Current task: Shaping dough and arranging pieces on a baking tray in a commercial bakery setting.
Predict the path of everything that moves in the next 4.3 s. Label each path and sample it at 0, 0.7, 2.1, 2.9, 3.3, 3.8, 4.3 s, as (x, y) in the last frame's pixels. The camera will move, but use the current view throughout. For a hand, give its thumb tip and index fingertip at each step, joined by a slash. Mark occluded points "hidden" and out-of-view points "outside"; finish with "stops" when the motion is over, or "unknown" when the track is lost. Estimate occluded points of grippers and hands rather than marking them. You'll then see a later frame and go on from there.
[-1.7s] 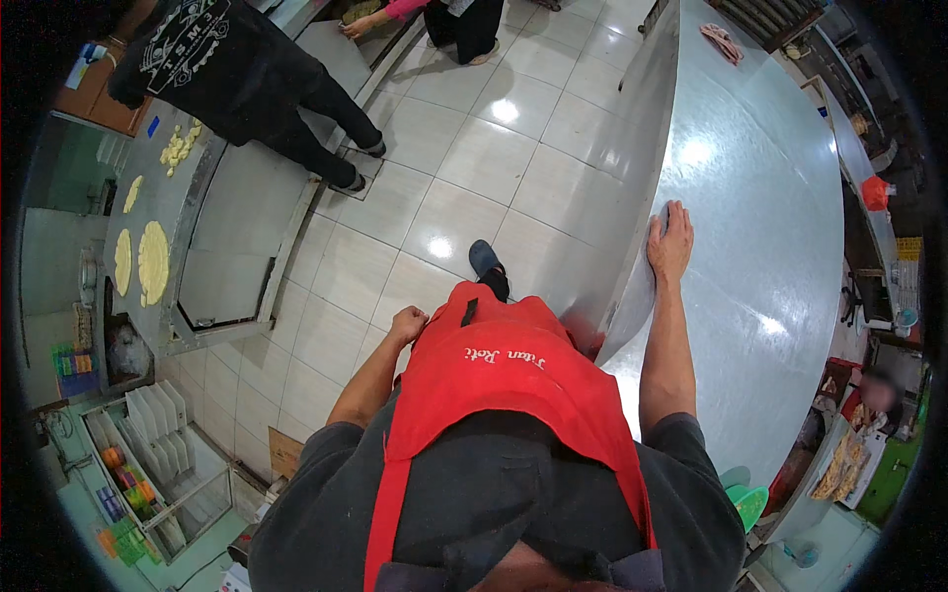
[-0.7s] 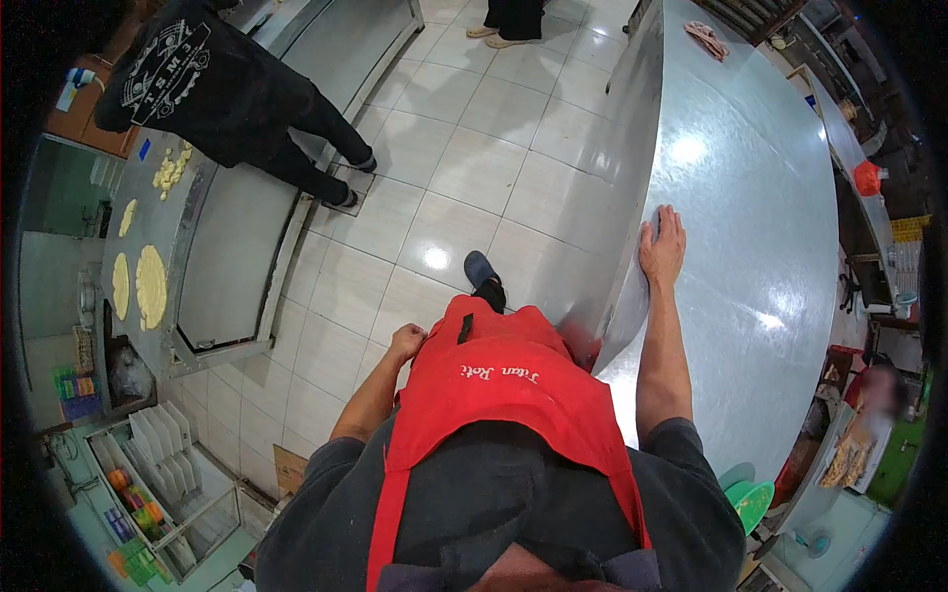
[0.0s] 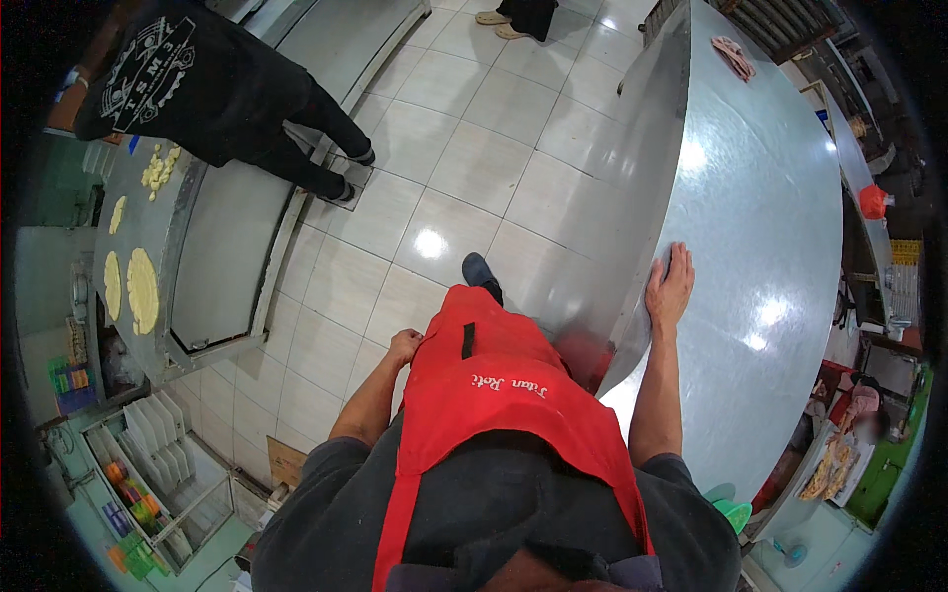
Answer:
left hand: (425, 334)/(420, 336) (442, 234)/(438, 238) (422, 116)/(422, 116) (338, 32)/(339, 36) outside outside outside
right hand: (660, 263)/(676, 243) (673, 267)/(698, 258) outside outside outside outside outside

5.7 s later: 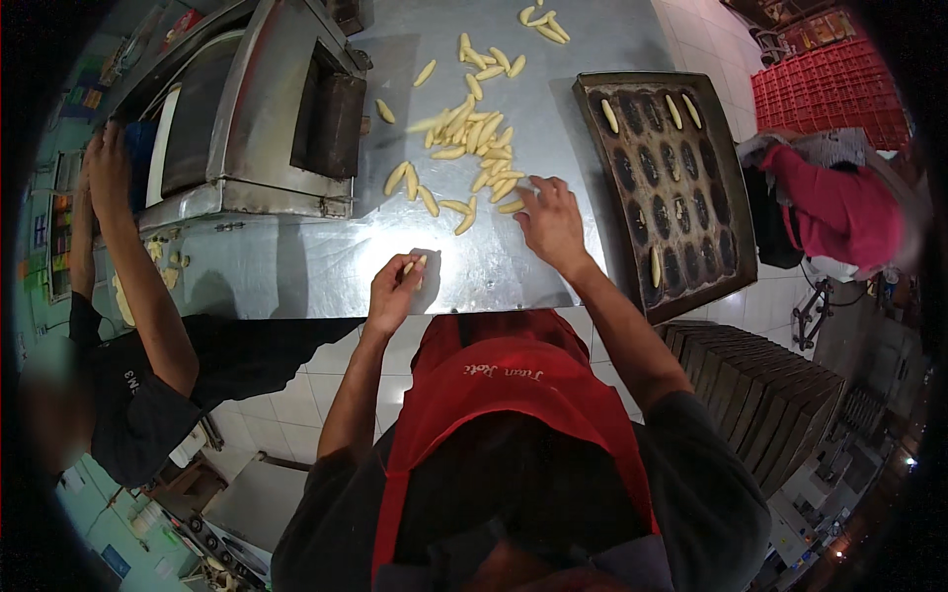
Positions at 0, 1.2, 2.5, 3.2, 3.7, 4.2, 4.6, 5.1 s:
small dough roll: (511, 206) (720, 272) (676, 268) (676, 268) (670, 255) (677, 267) stops
small dough roll: hidden (465, 224) (593, 258) (696, 258) stops
small dough roll: hidden hidden (426, 279) (752, 266) (711, 253) stops
small dough roll: hidden hidden (497, 251) (497, 251) (488, 250) (484, 247) (570, 260) (557, 245)
left hand: (421, 266)/(423, 262) (477, 228)/(479, 220) (427, 287)/(419, 255) (741, 255)/(742, 216) (483, 250)/(462, 230) (479, 242)/(475, 234) (499, 236)/(493, 216) (447, 221)/(442, 214)
right hand: (531, 208)/(528, 192) (683, 276)/(695, 269) (606, 272)/(609, 257) (729, 272)/(743, 269) (664, 265)/(672, 260) (646, 272)/(656, 264) (562, 272)/(571, 242) (547, 261)/(560, 223)

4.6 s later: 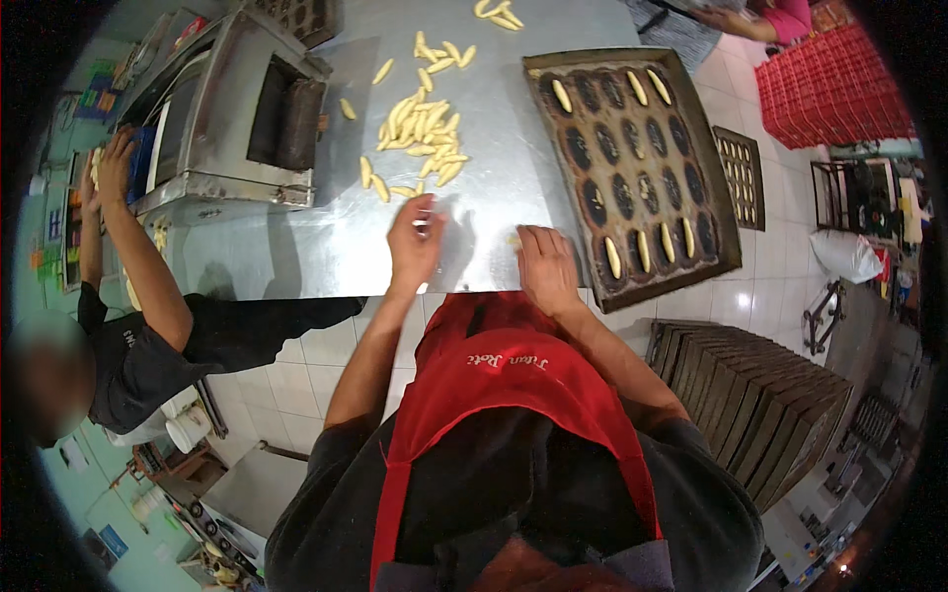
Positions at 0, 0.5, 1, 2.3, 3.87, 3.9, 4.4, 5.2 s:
small dough roll: (515, 240) (502, 225) (713, 204) (708, 221) (708, 231) stops
small dough roll: hidden hidden hidden (410, 220) hidden hidden (643, 203) (648, 191)
small dough roll: hidden hidden hidden hidden (410, 178) (419, 176) (554, 161) (599, 203)
small dough roll: hidden hidden hidden (475, 243) (475, 243) (475, 243) (475, 243) (497, 243)
left hand: (445, 218)/(439, 198) (397, 205)/(394, 199) (516, 185)/(509, 144) (407, 214)/(408, 209) (412, 180)/(411, 171) (418, 178)/(416, 169) (563, 165)/(562, 152) (584, 190)/(586, 160)
right hand: (513, 254)/(521, 223) (497, 243)/(509, 204) (708, 223)/(721, 216) (700, 227)/(713, 228) (484, 189)/(512, 149) (486, 199)/(513, 160) (622, 217)/(635, 211) (651, 215)/(659, 207)

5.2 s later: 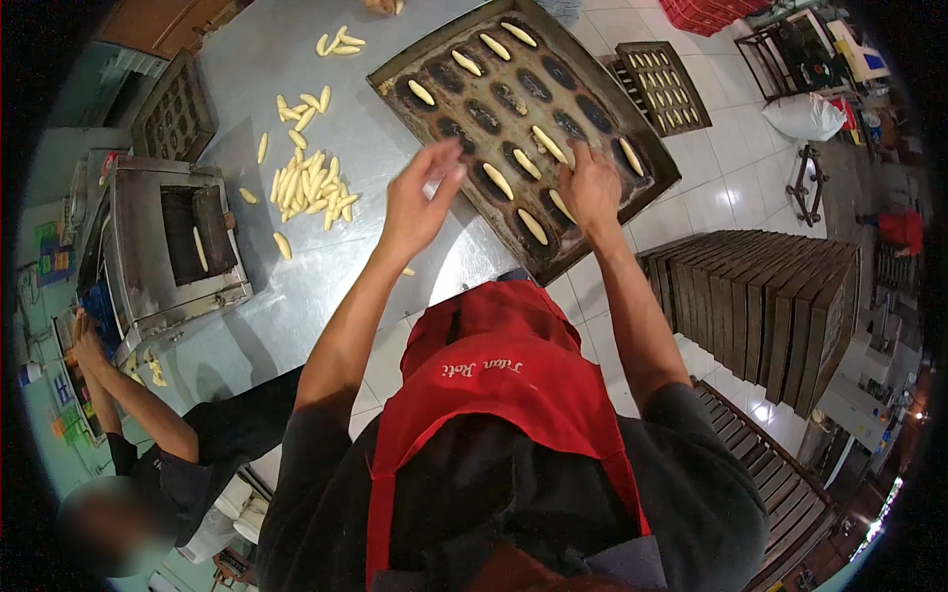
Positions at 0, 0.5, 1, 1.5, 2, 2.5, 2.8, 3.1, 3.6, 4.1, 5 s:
small dough roll: hidden hidden hidden hidden hidden hidden (382, 199) (382, 199) (382, 199) (394, 199) (433, 185)
small dough roll: (415, 261) (427, 256) (419, 245) (412, 235) stops
handful of dough rolls: hidden (296, 189) (302, 177) (345, 276) (345, 276) (345, 276) (345, 276) (345, 276) (345, 276) (348, 276) (355, 276)
handful of dough rolls: hidden hidden hidden (287, 185) (287, 191) (307, 196) (281, 162) (304, 185) stops
handful of dough rolls: hidden hidden hidden (304, 189) (304, 189) (310, 185) (338, 123) (344, 53) stops
left hand: (464, 178)/(457, 148) (381, 271)/(368, 255) (306, 179)/(285, 166) (316, 229)/(309, 219) (303, 197)/(293, 191) (316, 214)/(300, 195) (276, 142)/(269, 137) (286, 145)/(270, 141) (257, 142)/(253, 137) (344, 275)/(336, 260) (332, 276)/(318, 264)
right hand: (562, 166)/(567, 154) (432, 265)/(428, 234) (397, 253)/(402, 209) (323, 187)/(312, 164) (358, 179)/(373, 146) (312, 203)/(319, 186) (303, 99)/(329, 88) (321, 98)/(342, 69) (324, 132)/(333, 122) (401, 217)/(401, 195) (446, 190)/(449, 177)

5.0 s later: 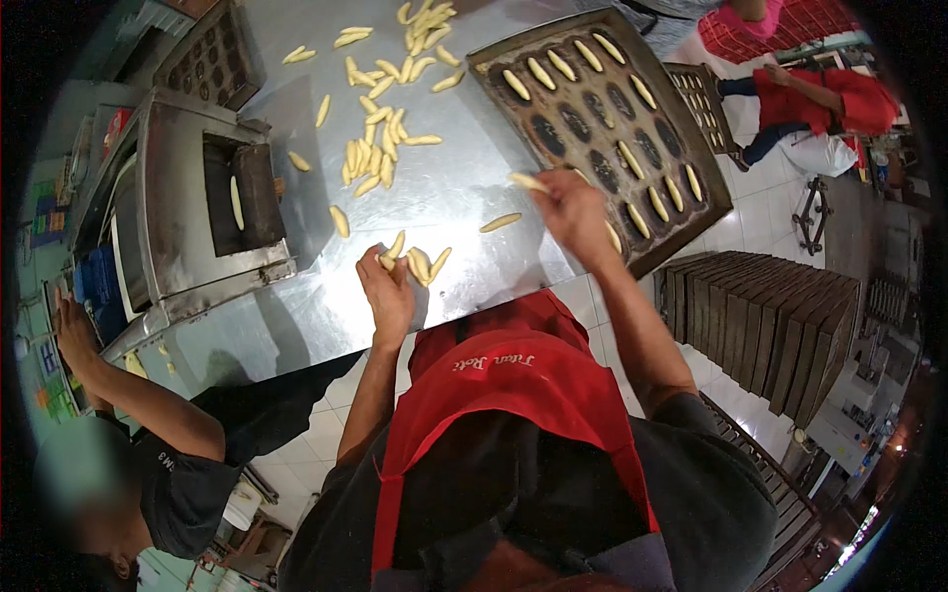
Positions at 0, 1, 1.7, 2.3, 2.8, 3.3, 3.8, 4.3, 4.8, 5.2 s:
small dough roll: (529, 182) (652, 150) stops
small dough roll: (394, 247) hidden (541, 222) (583, 176) (609, 168) stops
small dough roll: (501, 222) (501, 222) (501, 222) (501, 222) (498, 224) (496, 227) (605, 189) hidden hidden hidden
small dough roll: hidden hidden hidden hidden hidden hidden (461, 209) (425, 275) (493, 243) (480, 232)
left hand: (393, 261)/(377, 247) (420, 207)/(405, 187) (393, 242)/(388, 237) (439, 253)/(432, 246) (492, 233)/(493, 222) (469, 199)/(458, 177) (467, 216)/(464, 206) (425, 279)/(422, 271) (402, 247)/(389, 224) (425, 181)/(414, 172)
right hand: (540, 189)/(545, 177) (507, 261)/(513, 213) (562, 232)/(567, 217) (592, 185)/(602, 172) (516, 252)/(517, 234) (492, 237)/(513, 186) (616, 204)/(623, 190) (596, 189)/(601, 164) (490, 261)/(488, 217) (474, 241)/(483, 196)

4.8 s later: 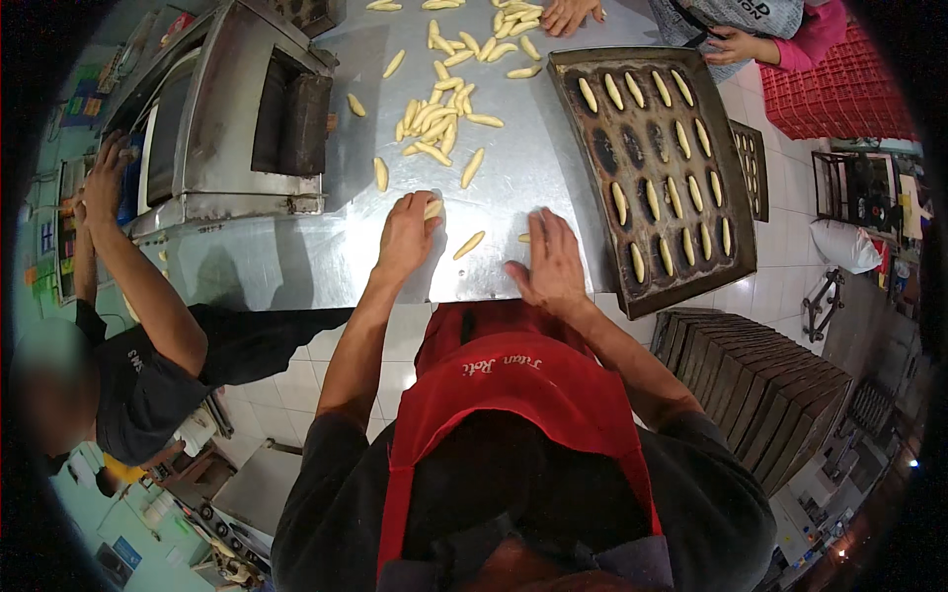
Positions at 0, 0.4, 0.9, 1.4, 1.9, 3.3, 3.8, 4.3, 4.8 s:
dark baking tray with oval marks: hidden hidden hidden hidden hidden (839, 468) (721, 346) (634, 206) (625, 192)
small dough roll: (526, 238) (517, 224) (626, 147) (660, 152) (660, 152) hidden hidden hidden hidden
small dough roll: (472, 167) (473, 149) (581, 121) (638, 123) (498, 198) hidden hidden hidden hidden
left hand: (436, 217)/(429, 190) (476, 160)/(468, 148) (580, 128)/(576, 112) (636, 134)/(635, 119) (502, 205)/(507, 193) (574, 375)/(582, 361) (501, 385)/(499, 371) (443, 277)/(437, 258) (413, 165)/(402, 152)
right hand: (517, 255)/(528, 212) (508, 231)/(529, 190) (627, 160)/(648, 145) (659, 186)/(672, 167) (617, 271)/(630, 256) (828, 550)/(842, 538) (763, 394)/(748, 407) (662, 290)/(662, 305) (517, 221)/(525, 205)

